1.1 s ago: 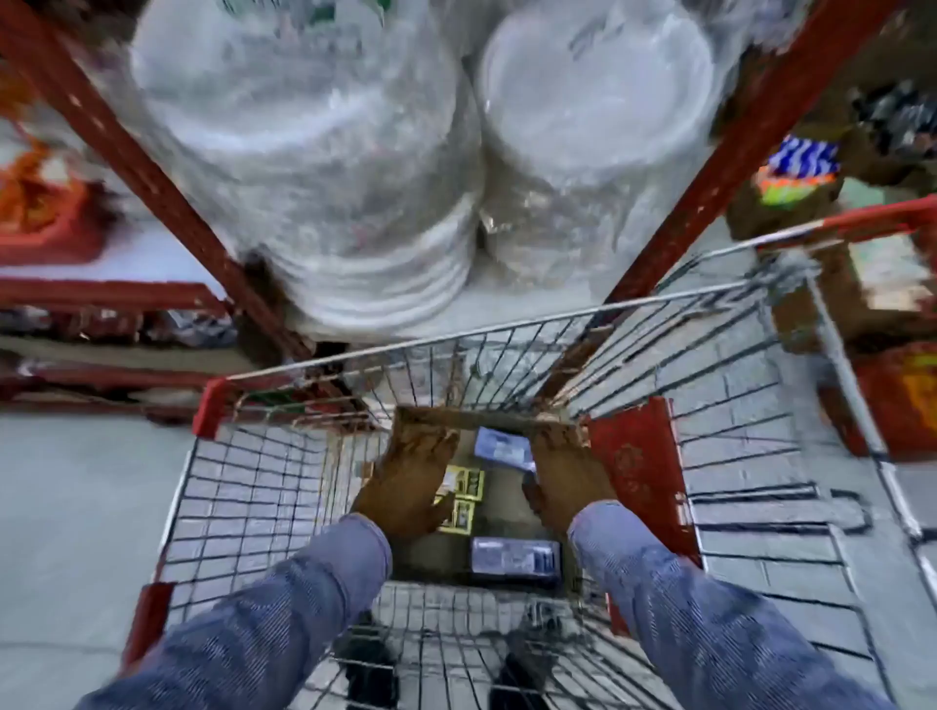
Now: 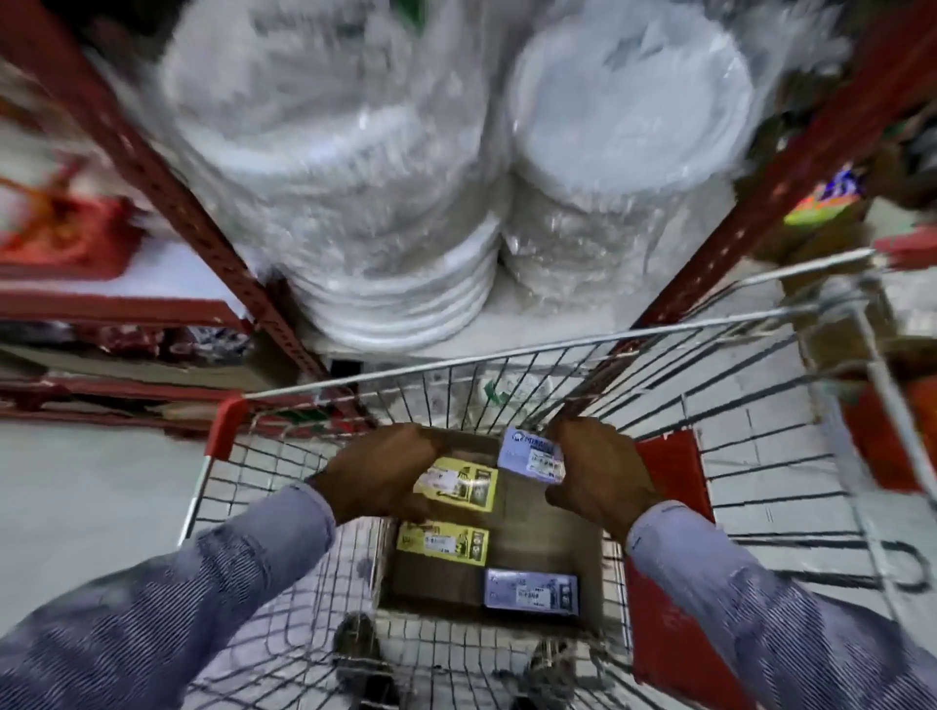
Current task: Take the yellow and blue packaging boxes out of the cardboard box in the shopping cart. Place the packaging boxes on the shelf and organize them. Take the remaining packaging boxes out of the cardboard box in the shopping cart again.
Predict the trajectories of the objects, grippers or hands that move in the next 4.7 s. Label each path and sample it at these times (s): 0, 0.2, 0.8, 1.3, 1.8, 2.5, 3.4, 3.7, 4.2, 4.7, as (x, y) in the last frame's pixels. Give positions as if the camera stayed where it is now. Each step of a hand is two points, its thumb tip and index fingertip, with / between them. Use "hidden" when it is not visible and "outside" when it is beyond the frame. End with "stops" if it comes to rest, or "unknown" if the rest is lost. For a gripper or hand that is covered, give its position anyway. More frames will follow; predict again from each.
yellow packaging box: (454, 482) (414, 431) hidden hidden hidden hidden hidden hidden hidden hidden
blue packaging box: (536, 457) (561, 400) hidden hidden hidden hidden hidden hidden hidden hidden
yellow packaging box: (442, 542) (442, 542) (442, 542) (442, 542) (442, 542) (442, 542) (442, 542) (442, 542) (465, 548) (462, 509)
blue packaging box: (530, 591) (530, 591) (530, 591) (530, 591) (530, 591) (530, 591) (530, 591) (530, 591) (514, 587) (533, 536)
left hand: (438, 515)/(451, 457) (405, 472)/(410, 406) unknown
right hand: (551, 487)/(557, 450) (580, 444)/(587, 387) unknown

